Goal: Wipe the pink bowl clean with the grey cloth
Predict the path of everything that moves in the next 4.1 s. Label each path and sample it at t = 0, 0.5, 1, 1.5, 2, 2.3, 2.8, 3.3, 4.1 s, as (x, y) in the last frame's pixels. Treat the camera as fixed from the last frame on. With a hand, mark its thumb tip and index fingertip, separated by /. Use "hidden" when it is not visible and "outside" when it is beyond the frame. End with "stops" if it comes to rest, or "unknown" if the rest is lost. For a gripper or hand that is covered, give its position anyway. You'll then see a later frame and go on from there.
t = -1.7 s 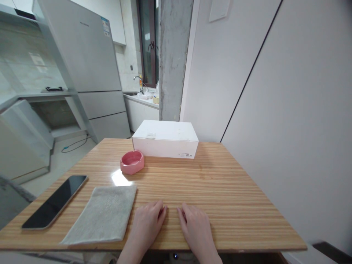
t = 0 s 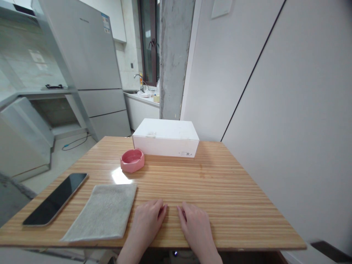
pink bowl: (133, 161) (133, 161) (133, 161) (133, 161) (133, 161) (133, 161) (135, 159) (168, 161) (169, 164)
left hand: (163, 205)/(161, 213) (163, 205)/(161, 213) (164, 205)/(162, 213) (163, 204)/(161, 213) (164, 206)/(162, 214) (158, 186)/(156, 186) (143, 160)/(132, 149) (176, 163)/(168, 150) unknown

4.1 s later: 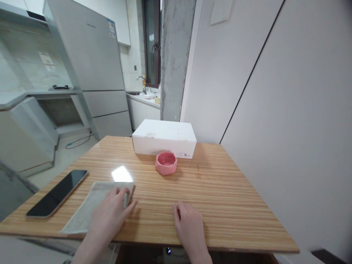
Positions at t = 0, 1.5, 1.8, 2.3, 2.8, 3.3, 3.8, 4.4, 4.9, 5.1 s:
pink bowl: (166, 164) (166, 163) (166, 159) (177, 169) (168, 170) (171, 166) (161, 182) (172, 169) (166, 182) (171, 172)
grey cloth: (100, 205) (175, 204) (186, 167) (191, 162) (177, 168) (181, 163) (172, 178) (183, 167) (176, 175) (182, 170)
right hand: (177, 206)/(177, 216) (189, 191)/(183, 189) (193, 162)/(189, 160) (192, 161)/(187, 158) (172, 185)/(166, 168) (176, 171)/(170, 162) (166, 197)/(159, 182) (176, 180)/(170, 170) (172, 191)/(164, 179) (177, 180)/(169, 174)

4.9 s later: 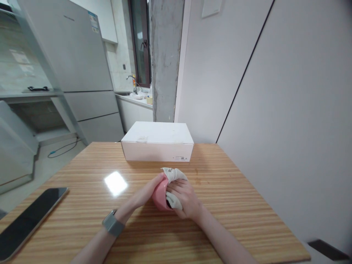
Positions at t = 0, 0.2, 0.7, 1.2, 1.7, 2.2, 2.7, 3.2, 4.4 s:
pink bowl: (162, 194) (168, 182) (159, 190) (159, 193) (160, 196) (169, 186) (163, 198) (168, 185) (165, 196)
grey cloth: (174, 187) (180, 180) (173, 189) (178, 185) (173, 192) (181, 184) (176, 193) (182, 185) (178, 189)
left hand: (164, 173)/(170, 172) (167, 176)/(172, 170) (160, 168)/(173, 174) unknown
right hand: (170, 206)/(160, 192) (175, 192)/(166, 185) (167, 210)/(159, 194) (173, 204)/(165, 191) (168, 214)/(159, 196) (176, 201)/(169, 192) (173, 213)/(163, 199) (176, 203)/(168, 190) (175, 211)/(164, 196)

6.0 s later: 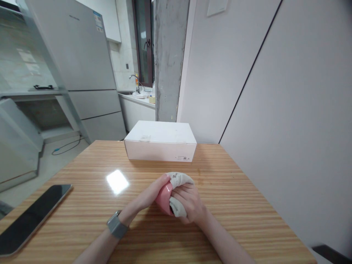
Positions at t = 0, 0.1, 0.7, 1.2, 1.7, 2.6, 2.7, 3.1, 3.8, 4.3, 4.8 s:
pink bowl: (165, 197) (168, 193) (167, 190) (170, 175) (163, 174) (176, 178) (178, 181) (173, 176) (173, 179) (178, 180) (176, 177)
grey cloth: (179, 192) (180, 188) (180, 187) (185, 179) (192, 169) (189, 171) (190, 172) (186, 172) (187, 172) (191, 170) (188, 171)
left hand: (170, 174)/(178, 176) (171, 175)/(178, 173) (172, 175)/(176, 173) (171, 173)/(171, 164) (152, 159)/(167, 163) (161, 166)/(173, 172) (162, 166)/(176, 177) (166, 169)/(171, 174) (165, 168)/(174, 172) (165, 169)/(177, 178) (167, 169)/(173, 175)
right hand: (173, 210)/(164, 198) (177, 204)/(168, 196) (174, 204)/(166, 196) (187, 168)/(183, 168) (202, 161)/(194, 159) (190, 166)/(183, 165) (191, 164)/(183, 164) (186, 168)/(181, 164) (187, 167)/(181, 165) (193, 164)/(186, 163) (189, 168)/(183, 165)

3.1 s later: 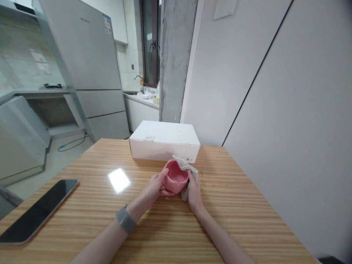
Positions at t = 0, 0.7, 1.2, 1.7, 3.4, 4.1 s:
right hand: (189, 169)/(184, 165) (190, 168)/(184, 166) (197, 165)/(189, 164) (192, 169)/(187, 166) (192, 167)/(186, 166) (196, 167)/(184, 168)

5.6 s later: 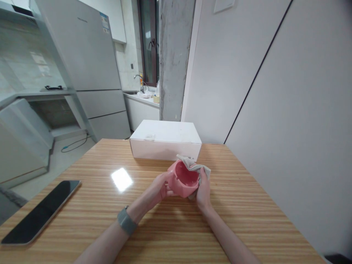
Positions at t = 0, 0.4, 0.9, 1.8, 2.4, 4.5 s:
pink bowl: (183, 179) (174, 172) (176, 173) (180, 174) (177, 171) (232, 178)
grey cloth: (197, 171) (192, 177) (183, 195) (195, 179) (189, 187) (246, 221)
left hand: (175, 172)/(180, 174) (167, 170)/(165, 160) (181, 191)/(170, 159) (186, 192)/(170, 159) (185, 184)/(167, 158) (242, 196)/(226, 163)
right hand: (201, 167)/(192, 167) (198, 165)/(187, 162) (188, 168)/(174, 170) (197, 166)/(190, 162) (190, 169)/(179, 166) (256, 210)/(249, 195)

